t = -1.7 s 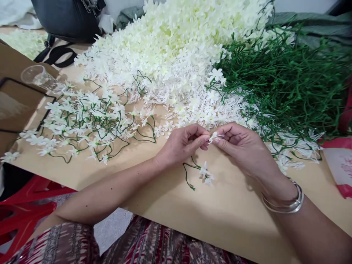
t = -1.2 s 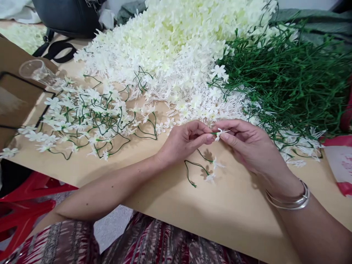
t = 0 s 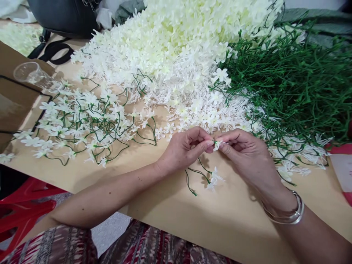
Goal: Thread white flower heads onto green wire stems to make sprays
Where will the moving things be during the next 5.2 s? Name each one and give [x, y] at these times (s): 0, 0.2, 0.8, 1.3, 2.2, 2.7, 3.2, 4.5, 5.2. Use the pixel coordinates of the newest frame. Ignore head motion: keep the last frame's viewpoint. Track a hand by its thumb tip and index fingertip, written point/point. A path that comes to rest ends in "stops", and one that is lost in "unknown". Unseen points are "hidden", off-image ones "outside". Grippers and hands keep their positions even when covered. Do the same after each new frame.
white flower head: hidden hidden hidden hidden hidden hidden hidden [216, 118] [225, 131]
left hand: [222, 143]/[210, 146] [224, 143]/[211, 145] [163, 85]/[190, 100] [119, 64]/[155, 83] [201, 179]/[202, 177] [205, 161]/[199, 159] [199, 128]/[201, 126] [218, 117]/[210, 120] [232, 132]/[223, 130]
right hand: [213, 143]/[218, 145] [212, 143]/[216, 143] [218, 139]/[215, 135] [184, 157]/[173, 155] [267, 144]/[256, 137] [237, 132]/[230, 132] [235, 126]/[230, 129] [250, 126]/[247, 127] [221, 134]/[223, 141]

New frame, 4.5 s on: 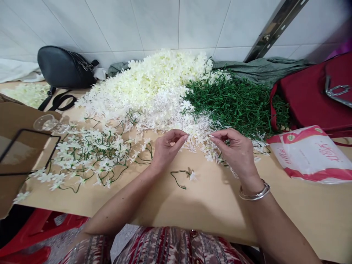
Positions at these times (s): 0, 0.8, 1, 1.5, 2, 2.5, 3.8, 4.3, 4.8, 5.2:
green wire stem with white flower: [179, 174] [179, 174] [179, 174] [179, 174] [179, 174] [186, 173] [184, 166] stops
white flower head: [188, 136] [196, 143] [198, 143] [198, 141] [206, 141] [211, 136] [193, 152] [189, 153] stops
left hand: [188, 136]/[186, 137] [197, 144]/[195, 143] [198, 146]/[196, 144] [197, 146]/[196, 144] [192, 145]/[194, 142] [188, 189]/[185, 190] [186, 154]/[185, 154] stops
right hand: [211, 137]/[211, 138] [194, 145]/[197, 150] [194, 144]/[197, 149] [196, 145]/[200, 146] [204, 141]/[207, 140] [207, 138]/[212, 137] [190, 152]/[193, 152] [186, 153]/[190, 154] stops

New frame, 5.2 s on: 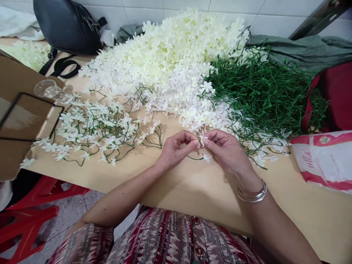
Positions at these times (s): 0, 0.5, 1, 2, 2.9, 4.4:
left hand: [201, 143]/[196, 144] [202, 142]/[196, 144] [201, 140]/[196, 142] [201, 142]/[196, 144] [165, 127]/[170, 122] [185, 138]/[185, 128]
right hand: [200, 140]/[202, 141] [198, 140]/[202, 142] [204, 135]/[201, 132] [195, 142]/[198, 143] [222, 132]/[219, 135] [210, 133]/[206, 134]

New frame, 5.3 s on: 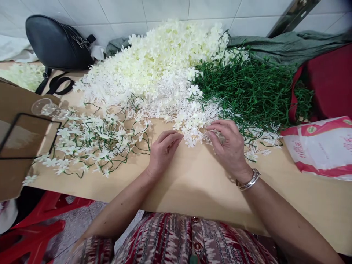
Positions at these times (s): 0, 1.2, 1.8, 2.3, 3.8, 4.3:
forked green wire stem: hidden [181, 153] [183, 163] [186, 161] stops
left hand: [179, 139]/[183, 138] [182, 143]/[182, 137] [188, 151]/[195, 145] [191, 148]/[195, 144] [190, 144]/[190, 141] [189, 143]/[189, 140]
right hand: [210, 132]/[207, 129] [184, 158]/[182, 160] [210, 131]/[210, 134] [190, 157]/[184, 158] [191, 143]/[195, 134] [190, 143]/[192, 141]

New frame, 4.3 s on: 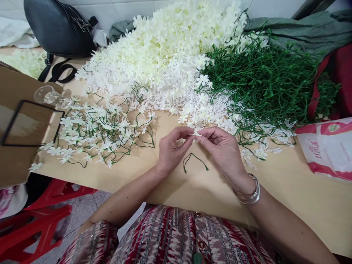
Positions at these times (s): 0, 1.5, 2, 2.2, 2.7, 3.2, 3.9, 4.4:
forked green wire stem: [193, 156] [193, 156] [193, 156] [193, 156] [193, 156] [206, 167] [191, 156] [191, 158]
white flower head: [197, 133] [199, 137] [200, 136] [200, 135] [199, 135] [221, 124] [207, 139] [202, 140]
left hand: [194, 137]/[194, 134] [195, 139]/[195, 138] [195, 139]/[198, 139] [195, 139]/[197, 138] [196, 138]/[195, 136] [209, 171]/[210, 168] [201, 141]/[197, 140] [202, 143]/[198, 143]
right hand: [196, 137]/[197, 135] [197, 138]/[202, 138] [198, 137]/[203, 137] [197, 136]/[202, 136] [197, 138]/[198, 134] [220, 125]/[224, 126] [203, 141]/[207, 139] [199, 141]/[203, 142]

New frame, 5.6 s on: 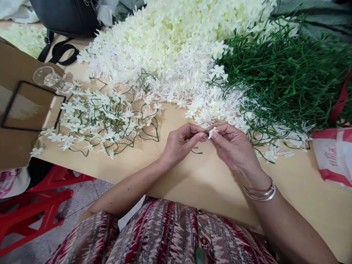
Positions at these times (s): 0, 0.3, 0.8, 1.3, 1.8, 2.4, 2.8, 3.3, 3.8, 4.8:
forked green wire stem: [195, 150] [195, 151] [195, 153] [199, 161] stops
white flower head: [212, 133] [210, 134] [209, 136] [218, 156] [216, 166] stops
white flower head: hidden hidden hidden hidden hidden hidden [202, 131] [205, 129] [210, 131] [223, 128]
left hand: [209, 136]/[205, 133] [209, 136]/[203, 136] [209, 137]/[204, 138] [211, 156]/[210, 156] [197, 132]/[200, 129] [188, 131]/[189, 131] [202, 131]/[191, 131] [205, 133]/[201, 126] [211, 138]/[207, 133] [191, 178]/[193, 176]
right hand: [209, 134]/[212, 135] [207, 135]/[211, 136] [207, 138]/[210, 138] [236, 124]/[239, 121] [222, 127]/[221, 129] [225, 125]/[231, 121] [221, 128]/[223, 125] [214, 132]/[221, 125] [212, 133]/[214, 130] [222, 127]/[226, 128]

